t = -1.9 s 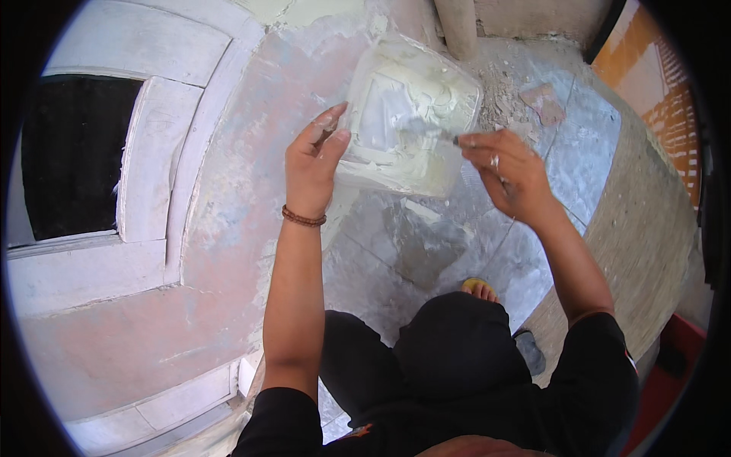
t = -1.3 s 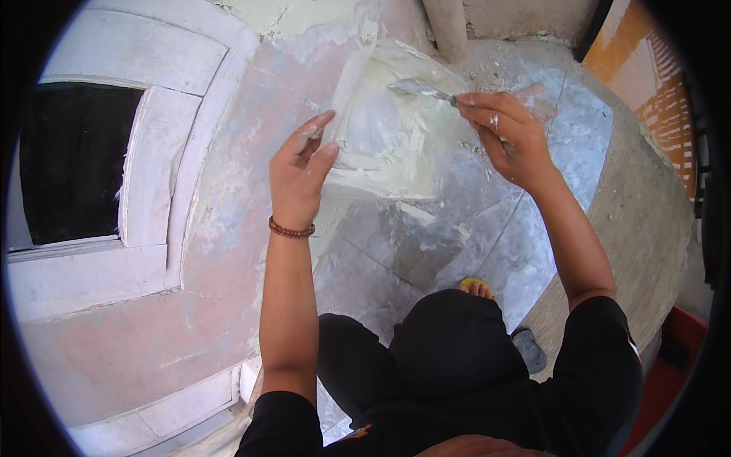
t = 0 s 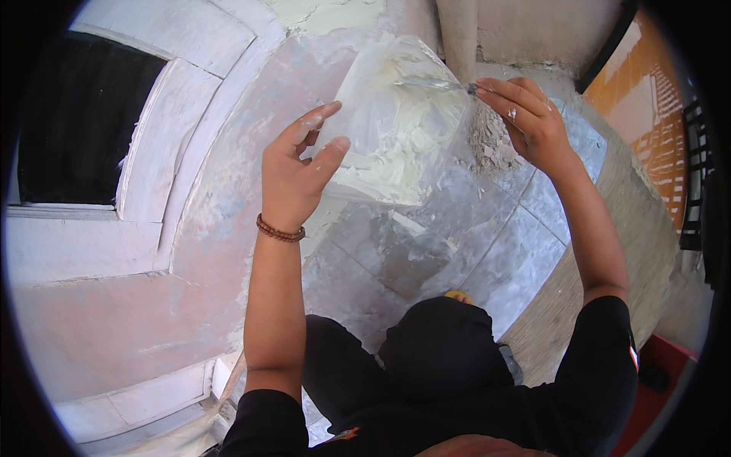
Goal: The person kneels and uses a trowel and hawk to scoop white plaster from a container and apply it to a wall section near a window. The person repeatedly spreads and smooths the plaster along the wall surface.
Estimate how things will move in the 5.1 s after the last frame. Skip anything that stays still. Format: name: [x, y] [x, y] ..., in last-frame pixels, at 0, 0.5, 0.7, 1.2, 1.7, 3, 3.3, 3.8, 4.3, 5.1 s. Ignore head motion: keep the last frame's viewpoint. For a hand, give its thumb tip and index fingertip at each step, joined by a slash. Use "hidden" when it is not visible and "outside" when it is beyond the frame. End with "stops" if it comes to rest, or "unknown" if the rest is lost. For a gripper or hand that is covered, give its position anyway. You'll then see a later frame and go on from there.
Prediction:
clear plastic plaster tub: [394, 121] [382, 110] [389, 113] [383, 120] [375, 112] [362, 108] [353, 112] [351, 116] [352, 122] [385, 127]
wooden-handled putty knife: [461, 87] [471, 90] [472, 112] [466, 88] [463, 107] [381, 179] [401, 168] [410, 167] [421, 171] [447, 120]
left hand: [346, 142]/[333, 111] [335, 132]/[321, 97] [337, 135]/[318, 98] [336, 142]/[324, 110] [324, 136]/[310, 100] [324, 153]/[301, 127] [318, 151]/[297, 128] [296, 154]/[282, 133] [298, 158]/[289, 141] [336, 160]/[321, 140]
right hand: [507, 111]/[483, 96] [510, 107]/[492, 90] [501, 136]/[491, 119] [511, 112]/[494, 96] [496, 135]/[485, 114] [410, 205]/[401, 192] [421, 196]/[413, 181] [436, 190]/[426, 177] [447, 192]/[441, 180] [464, 138]/[464, 127]

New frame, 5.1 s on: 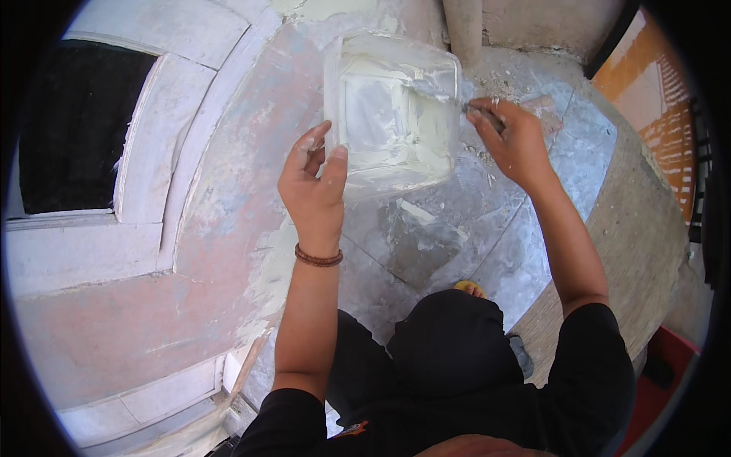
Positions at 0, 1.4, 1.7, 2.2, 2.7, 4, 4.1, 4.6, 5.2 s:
clear plastic plaster tub: [392, 112] [445, 122] [451, 142] [480, 176] stops
wooden-handled putty knife: [457, 104] [465, 195] [469, 197] [514, 198] [483, 199] [471, 151] [471, 153] [463, 166] [470, 181]
large metal plastering sheet: [420, 242] [420, 242] [420, 242] [420, 242] [413, 241] [406, 214] [401, 216] [389, 203] [373, 203]
left hand: [340, 148]/[324, 128] [410, 118]/[398, 113] [413, 143]/[408, 140] [431, 187]/[425, 181] [399, 262]/[391, 269] [352, 211]/[352, 204] [348, 213]/[349, 206] [340, 208]/[353, 202] [339, 191]/[356, 185]
right hand: [475, 123]/[474, 111] [475, 201]/[470, 207] [487, 203]/[479, 211] [527, 209]/[518, 212] [498, 205]/[486, 210] [484, 161]/[470, 167] [483, 162]/[471, 168] [475, 179]/[467, 176] [489, 196]/[485, 177]

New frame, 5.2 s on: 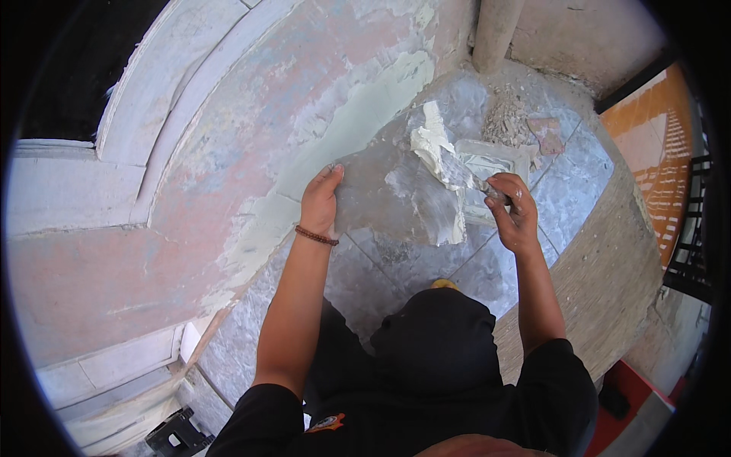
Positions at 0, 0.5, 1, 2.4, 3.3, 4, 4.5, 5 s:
wooden-handled putty knife: [473, 183] [501, 186] [494, 206] stops
large metal plastering sheet: [402, 181] [446, 178] [393, 166] [449, 94] [407, 74] [437, 25] [403, 107] [373, 96]
left hand: [339, 167]/[356, 164] [372, 162]/[385, 161] [346, 178]/[351, 167] [87, 275]/[71, 274] [95, 254]/[68, 264] stops
right hand: [488, 201]/[489, 182] [502, 202]/[507, 188] [431, 236]/[433, 222] [475, 112]/[471, 110] [438, 56]/[436, 58] [505, 39]/[493, 38] [444, 111]/[436, 109] [418, 68]/[413, 73]

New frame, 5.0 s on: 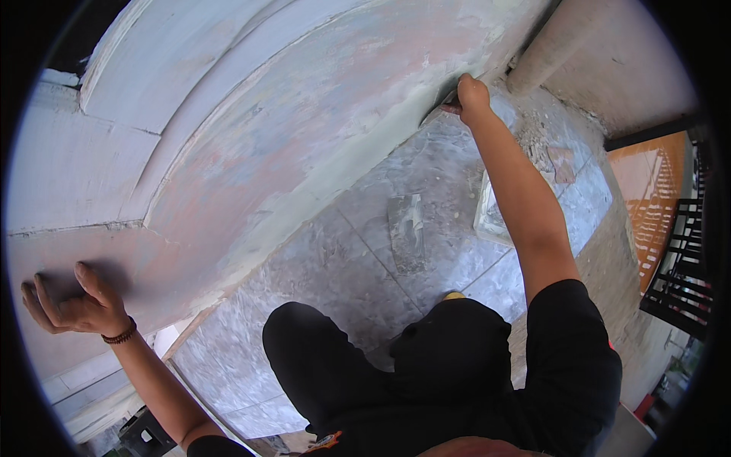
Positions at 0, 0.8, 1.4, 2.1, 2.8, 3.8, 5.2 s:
large metal plastering sheet: [441, 103] [547, 65] [444, 136] [469, 73] [503, 205] [393, 215] [336, 163]
narrow metal scraper plate: [407, 233] [407, 233] [407, 233] [407, 233] [406, 225] [286, 308] [284, 311]
left hand: [73, 255]/[35, 275] [75, 250]/[35, 271] [76, 250]/[36, 272] [78, 254]/[38, 277] [414, 242]/[382, 232] [272, 308]/[272, 302] [279, 313]/[276, 302]
right hand: [460, 78]/[452, 82] [588, 107]/[566, 87] [459, 138]/[449, 135] [515, 61]/[494, 59] [515, 238]/[521, 217] [412, 227]/[407, 216] [374, 157]/[367, 135]

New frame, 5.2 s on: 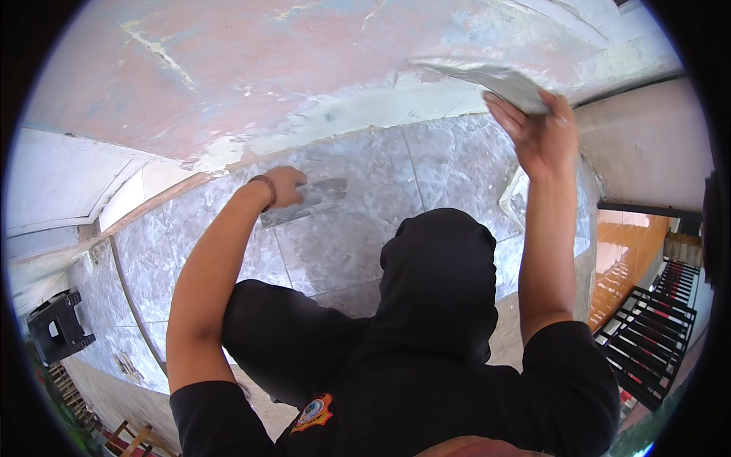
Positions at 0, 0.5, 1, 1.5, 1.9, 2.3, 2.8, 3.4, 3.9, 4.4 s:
large metal plastering sheet: [493, 82] [465, 138] [477, 110] [509, 121] [402, 154] [386, 119] [440, 92] [209, 189] [163, 155] [163, 180]
narrow metal scraper plate: [306, 201] [298, 210] [295, 208] [292, 210] [278, 223] [271, 225] [269, 217] [170, 231] [134, 278] [137, 271]
left hand: [300, 201]/[298, 190] [289, 212]/[286, 202] [286, 210]/[284, 200] [285, 211]/[281, 202] [272, 225]/[269, 214] [267, 226]/[264, 215] [261, 218]/[257, 209] [156, 234]/[166, 218] [135, 282]/[132, 267] [141, 277]/[139, 263]
right hand: [540, 92]/[517, 82] [483, 149]/[474, 141] [504, 107]/[491, 105] [522, 158]/[514, 138] [420, 163]/[412, 155] [410, 108]/[401, 108] [496, 125]/[471, 106] [266, 205]/[232, 192] [212, 192]/[203, 170] [209, 220]/[203, 209]

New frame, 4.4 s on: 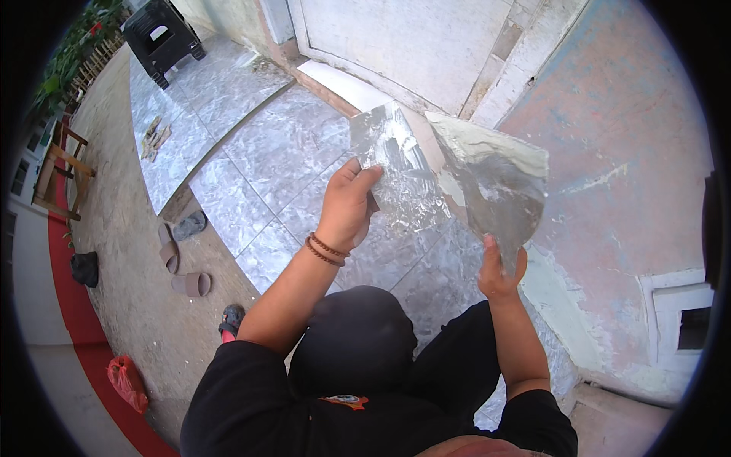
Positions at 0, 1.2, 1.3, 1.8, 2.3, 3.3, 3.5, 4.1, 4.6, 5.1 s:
large metal plastering sheet: [495, 181] [495, 177] [477, 182] [448, 191] [470, 202] [541, 253] [585, 298] [558, 363] [486, 306] [491, 292]
narrow metal scraper plate: [399, 169] [414, 177] [414, 178] [393, 170] [358, 136] [417, 169] [422, 142] [405, 99] [481, 169] [470, 237]
left hand: [378, 169]/[386, 160] [392, 178]/[402, 169] [393, 179]/[402, 171] [368, 167]/[378, 159] [348, 159]/[353, 143] [383, 159]/[415, 153] [403, 144]/[421, 137] [411, 109]/[418, 106] [487, 159]/[485, 162] [470, 228]/[477, 233]
right hand: [485, 239]/[485, 226] [487, 237]/[485, 223] [477, 238]/[476, 218] [477, 236]/[472, 209] [511, 246]/[508, 221] [551, 298]/[544, 282] [579, 336]/[577, 320] [550, 401]/[553, 390] [484, 333]/[486, 323] [488, 311]/[490, 304]

